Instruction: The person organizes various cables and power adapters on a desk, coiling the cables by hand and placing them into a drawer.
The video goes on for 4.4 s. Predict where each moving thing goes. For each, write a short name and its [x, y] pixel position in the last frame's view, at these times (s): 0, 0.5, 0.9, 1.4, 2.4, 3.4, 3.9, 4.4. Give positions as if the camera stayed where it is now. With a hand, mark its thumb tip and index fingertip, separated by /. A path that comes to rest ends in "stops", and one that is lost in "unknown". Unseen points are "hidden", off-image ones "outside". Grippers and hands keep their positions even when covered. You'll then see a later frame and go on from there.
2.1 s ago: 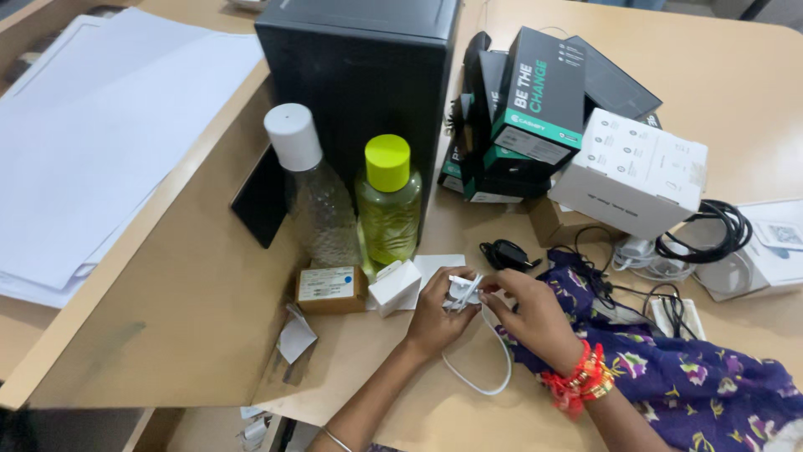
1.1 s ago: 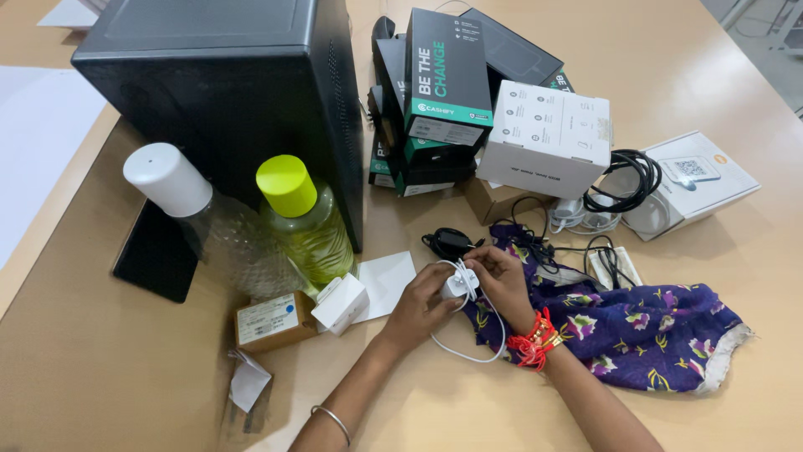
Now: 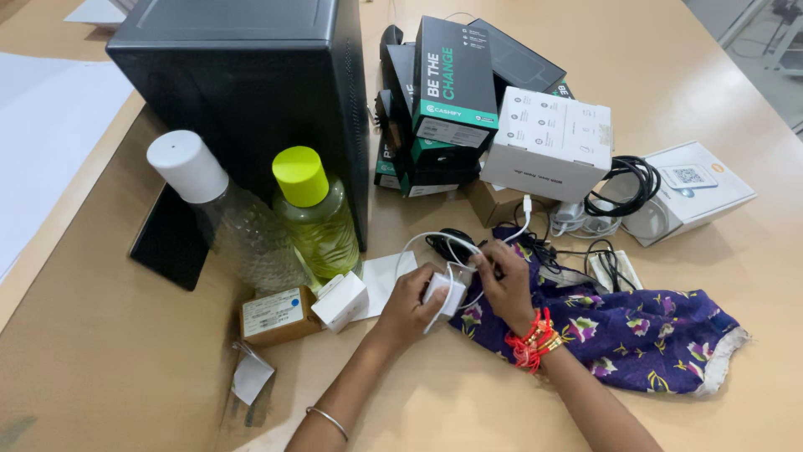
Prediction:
white charger with cable: [444, 293] [430, 276] [437, 297] [436, 300] [459, 289] [461, 240] [466, 280] [469, 289]
left hand: [442, 285]/[440, 286] [442, 277]/[434, 261] [450, 306]/[450, 277] [442, 302]/[451, 302] [452, 297]/[461, 274] [462, 249]/[454, 226] [462, 275]/[468, 267] [463, 284]/[475, 277]
right hand: [475, 260]/[478, 261] [487, 274]/[499, 229] [459, 296]/[445, 260] [463, 283]/[476, 275] [469, 267]/[456, 265] [469, 276]/[472, 270] [482, 273]/[482, 266] [481, 273]/[475, 268]

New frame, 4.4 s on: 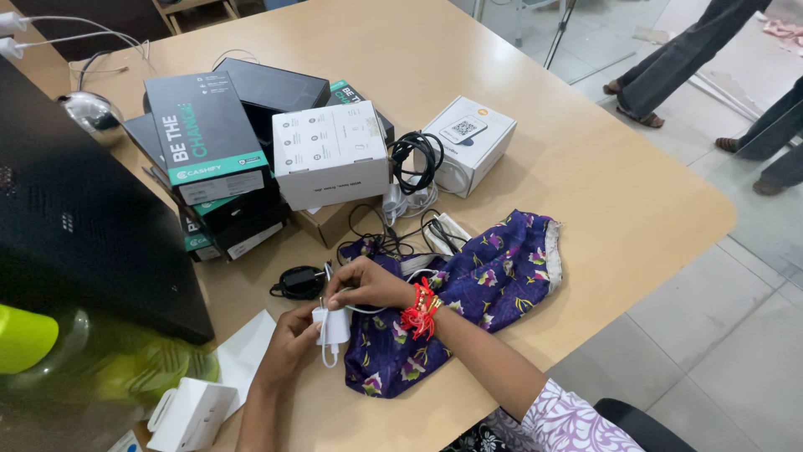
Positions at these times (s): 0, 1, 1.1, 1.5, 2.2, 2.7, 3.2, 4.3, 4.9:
white charger with cable: [331, 325] [259, 289] [259, 288] [243, 293] [269, 302] [309, 322] [337, 351] [359, 351] [238, 304]
left hand: [323, 323]/[337, 308] [246, 301]/[258, 287] [250, 297]/[257, 288] [241, 299]/[241, 289] [277, 305]/[265, 290] [314, 319]/[307, 306] [319, 362]/[339, 331] [344, 362]/[355, 327] [221, 324]/[231, 297]
right hand: [332, 305]/[327, 302] [308, 301]/[298, 286] [315, 312]/[294, 288] [332, 278]/[313, 254] [335, 339]/[339, 327] [344, 342]/[347, 332] [332, 316]/[344, 315] [365, 296]/[373, 289] [342, 323]/[342, 323]

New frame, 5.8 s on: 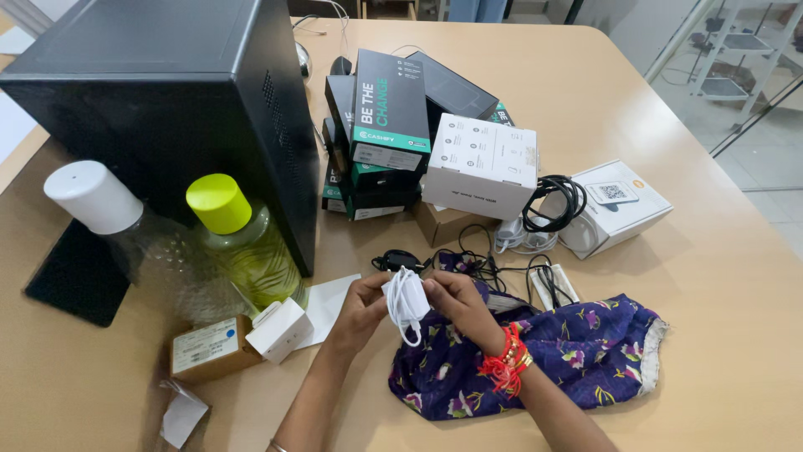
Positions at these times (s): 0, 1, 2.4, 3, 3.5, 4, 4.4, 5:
white charger with cable: [405, 298] [404, 277] [406, 278] [412, 285] [403, 293] [409, 284] [366, 319] outside
left hand: [396, 300]/[409, 282] [397, 284]/[393, 263] [406, 287]/[400, 266] [408, 293]/[408, 275] [389, 289]/[403, 276] [399, 280]/[407, 270] [332, 309]/[364, 302] outside
right hand: [427, 283]/[425, 298] [422, 295]/[419, 290] [428, 289]/[421, 281] [421, 296]/[429, 291] [411, 313]/[413, 292] [421, 299]/[419, 291] [370, 349]/[366, 323] outside

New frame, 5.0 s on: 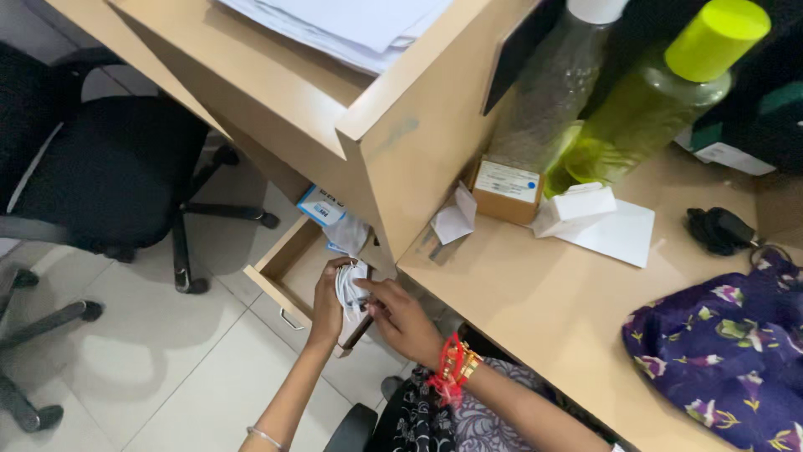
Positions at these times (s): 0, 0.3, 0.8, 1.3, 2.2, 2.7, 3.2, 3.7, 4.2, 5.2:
black power adapter: [720, 230] [720, 230] [720, 230] [755, 244] [601, 315] [331, 307] [346, 298] [332, 276] [427, 319] hidden
purple floral cloth: [728, 352] [728, 352] [728, 352] [728, 352] [728, 352] [728, 352] [728, 352] [728, 352] [728, 352] [797, 451]
left hand: [327, 268]/[352, 263] [342, 286]/[335, 278] [480, 344]/[485, 325] [753, 279]/[782, 266] [620, 347]/[599, 304] [347, 308]/[336, 304] [362, 303]/[339, 292] [337, 286]/[323, 268] [590, 393]/[585, 365] [722, 326]/[717, 321]
right hand: [372, 314]/[358, 284] [370, 342]/[362, 325] [491, 354]/[481, 341] [712, 346]/[715, 341] [620, 342]/[623, 300] [357, 331]/[350, 292] [366, 324]/[360, 308] [372, 322]/[361, 312] [633, 359]/[626, 338] outside

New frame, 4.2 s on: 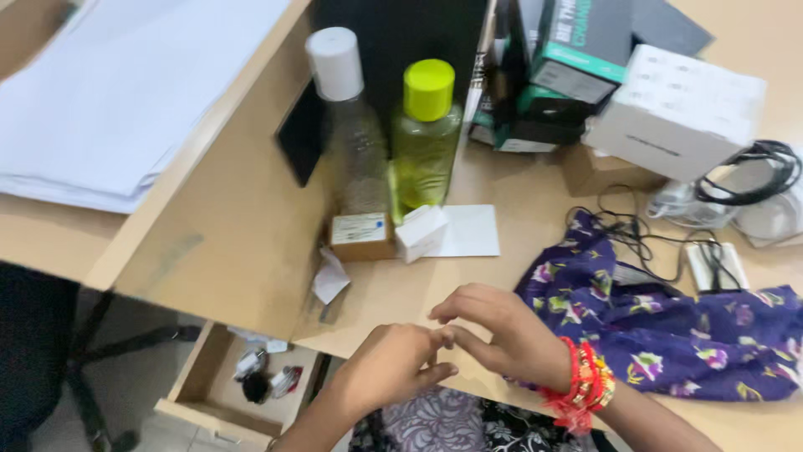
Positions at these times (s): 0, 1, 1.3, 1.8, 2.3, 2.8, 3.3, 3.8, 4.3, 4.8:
thin black USB cable: [624, 227] [640, 163] [566, 188] [508, 195] [521, 192] [517, 196] [519, 206] [490, 197] [520, 204] [556, 212]
purple floral cloth: [652, 329] [629, 335] [653, 307] [642, 293] stops
left hand: [449, 373]/[443, 349] [544, 264]/[540, 262] [550, 226]/[542, 208] [513, 204]/[510, 204] [500, 194]/[505, 195] [511, 213]/[510, 219] [529, 221]/[514, 236] [466, 186]/[479, 197] [485, 200]/[492, 203] [506, 226]/[502, 213]
right hand: [446, 335]/[437, 319] [651, 177]/[625, 182] [584, 197]/[559, 199] [528, 226]/[521, 230] [584, 203]/[564, 207] [523, 222]/[535, 204] [522, 237]/[525, 232] [558, 215]/[553, 226] outside [775, 167]/[749, 177]

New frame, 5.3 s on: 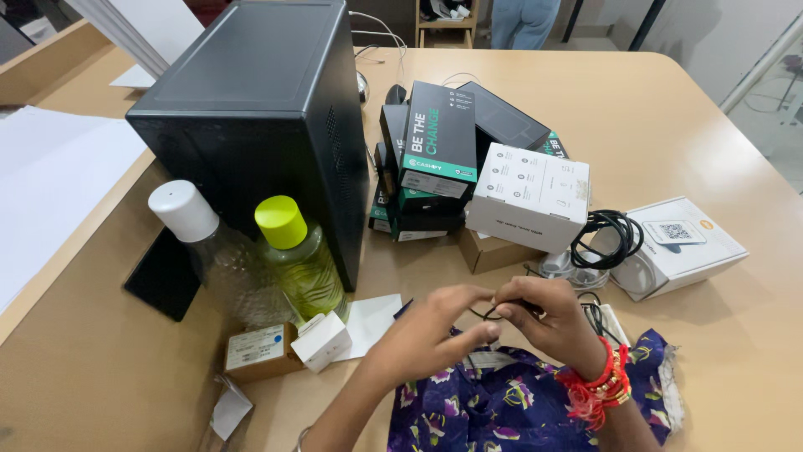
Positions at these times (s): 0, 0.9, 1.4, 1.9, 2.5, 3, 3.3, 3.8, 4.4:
thin black USB cable: [492, 313] [457, 300] [495, 303] [433, 259] [451, 280] [452, 254] [485, 294] [452, 283] [468, 261]
left hand: [491, 320]/[485, 298] [444, 243]/[444, 259] [477, 270]/[482, 301] [464, 261]/[456, 266] [418, 234]/[432, 257] [477, 262]/[462, 281] [487, 268]/[473, 292] [414, 229]/[426, 255] [485, 265]/[474, 289]
right hand: [497, 309]/[503, 304] [497, 308]/[507, 310] [511, 272]/[506, 292] [467, 302]/[478, 303] [472, 281]/[469, 303] [487, 289]/[490, 288] [500, 267]/[499, 281] [460, 287]/[460, 308] [500, 284]/[510, 279]

